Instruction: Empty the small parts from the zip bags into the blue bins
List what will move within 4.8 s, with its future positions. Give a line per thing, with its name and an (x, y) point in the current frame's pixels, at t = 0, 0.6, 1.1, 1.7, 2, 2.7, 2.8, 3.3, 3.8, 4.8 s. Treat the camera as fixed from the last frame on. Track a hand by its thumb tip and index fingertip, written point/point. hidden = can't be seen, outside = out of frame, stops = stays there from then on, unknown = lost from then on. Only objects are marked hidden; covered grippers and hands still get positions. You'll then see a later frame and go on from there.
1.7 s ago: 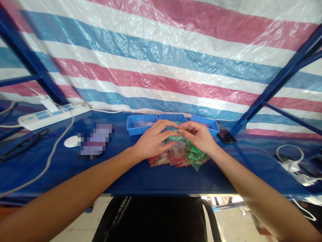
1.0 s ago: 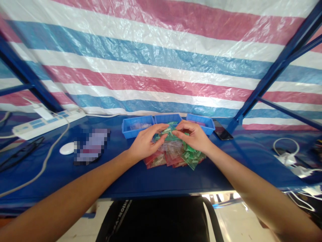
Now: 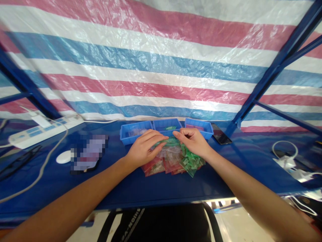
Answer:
left hand: (164, 145)/(169, 140) (164, 145)/(167, 140) (164, 147)/(168, 141) (163, 146)/(167, 140) (163, 145)/(164, 129) (166, 149)/(172, 142) (165, 147)/(170, 142) (165, 145)/(166, 133) (164, 144)/(168, 139) (162, 142)/(166, 140)
right hand: (174, 133)/(185, 143) (180, 126)/(185, 140) (180, 127)/(184, 141) (180, 127)/(183, 140) (176, 136)/(175, 130) (174, 140)/(172, 135) (174, 138)/(171, 137) (173, 144)/(172, 139) (175, 137)/(172, 135) (178, 132)/(175, 131)

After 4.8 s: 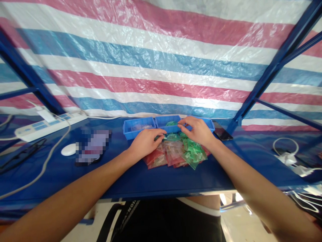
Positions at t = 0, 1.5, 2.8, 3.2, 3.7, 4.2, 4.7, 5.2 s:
small green zip bag: (171, 137) (171, 131) stops
left hand: (164, 137)/(167, 135) (168, 136)/(170, 131) (171, 141)/(172, 128) (166, 135)/(168, 129) (171, 142)/(173, 131) (169, 137)/(169, 125) (168, 136)/(171, 132) (169, 136)/(171, 132)
right hand: (179, 127)/(177, 126) (174, 133)/(172, 132) (174, 132)/(174, 122) (175, 129)/(173, 129) (176, 129)/(174, 125) (174, 133)/(173, 127) (176, 129)/(173, 127) (176, 129)/(171, 123)

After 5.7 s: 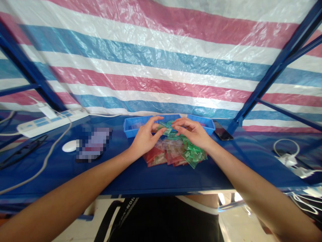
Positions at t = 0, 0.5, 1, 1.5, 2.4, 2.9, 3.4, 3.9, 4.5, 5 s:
small green zip bag: (168, 128) (169, 126) (179, 113) (170, 123) (170, 123) (170, 123) hidden hidden hidden hidden
small green zip bag: hidden hidden (174, 136) (174, 136) (174, 138) (171, 136) (172, 128) (170, 132) stops
left hand: (166, 129)/(164, 120) (166, 131)/(165, 117) (167, 133)/(170, 126) (170, 143)/(174, 140) (169, 145)/(175, 135) (170, 138)/(172, 135) (171, 138)/(170, 120) (166, 136)/(174, 132) (169, 137)/(174, 132) (169, 138)/(171, 126)
right hand: (176, 128)/(173, 127) (176, 128)/(173, 125) (179, 124)/(179, 115) (177, 125)/(177, 122) (176, 126)/(176, 124) (176, 127)/(175, 125) (174, 133)/(173, 124) (174, 132)/(171, 126) stops

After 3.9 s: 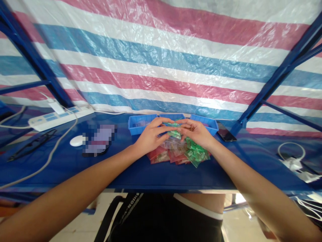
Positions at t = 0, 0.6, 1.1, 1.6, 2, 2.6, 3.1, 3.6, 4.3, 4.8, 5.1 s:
small green zip bag: (174, 130) (175, 132) (174, 132) (172, 132) (174, 132) (176, 131) (173, 131) (177, 134) (177, 130) (173, 125) (173, 123)
left hand: (170, 135)/(178, 131) (173, 136)/(178, 131) (173, 137)/(176, 124) (172, 137)/(174, 121) (173, 139)/(179, 133) (176, 141)/(177, 126) (173, 134)/(175, 127) (171, 135)/(177, 133) (175, 139)/(179, 130) (168, 127)/(170, 118) (164, 124)/(165, 123)
right hand: (179, 130)/(176, 125) (178, 129)/(175, 128) (178, 130)/(176, 127) (177, 135)/(175, 129) (180, 131)/(178, 126) (179, 132)/(178, 124) (178, 133)/(176, 128) (179, 129)/(178, 129) (180, 128)/(178, 121) (183, 124)/(177, 124) (181, 125)/(182, 127)

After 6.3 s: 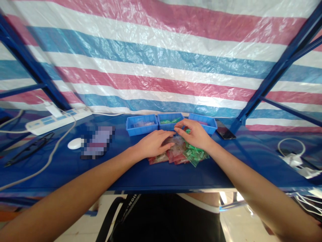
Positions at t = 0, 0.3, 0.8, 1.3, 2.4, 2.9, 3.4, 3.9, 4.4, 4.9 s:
small clear zip bag: (173, 138) (170, 135) (171, 130) (170, 130) (173, 130) (171, 130) (174, 133) (169, 124) (146, 124) hidden
left hand: (173, 144)/(177, 136) (169, 134)/(172, 130) (171, 135)/(172, 123) (169, 137)/(170, 124) (170, 135)/(175, 132) (170, 134)/(172, 124) (174, 143)/(177, 129) (162, 124)/(162, 122) (152, 121)/(152, 120) (165, 134)/(164, 137)

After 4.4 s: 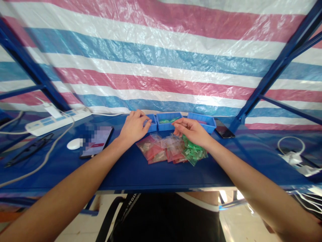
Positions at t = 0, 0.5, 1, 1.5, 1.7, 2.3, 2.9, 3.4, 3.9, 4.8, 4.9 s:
small clear zip bag: (165, 141) (165, 141) (164, 136) (168, 130) (168, 133) (170, 131) (169, 129) (167, 130) (168, 131) (170, 130) (171, 130)
left hand: (151, 121)/(151, 120) (163, 134)/(162, 136) (161, 132)/(162, 133) (165, 129)/(167, 126) (169, 132)/(170, 125) (171, 136)/(172, 126) (170, 134)/(170, 123) (169, 136)/(169, 124) (168, 137)/(170, 123) (171, 133)/(172, 128) (172, 134)/(171, 132)
right hand: (175, 126)/(173, 127) (175, 127)/(172, 128) (174, 127)/(172, 128) (172, 136)/(170, 129) (171, 138)/(169, 130) (173, 132)/(172, 128) (172, 134)/(172, 127) (170, 136)/(170, 129) (172, 136)/(170, 128) (174, 130)/(173, 131) (174, 130)/(174, 131)

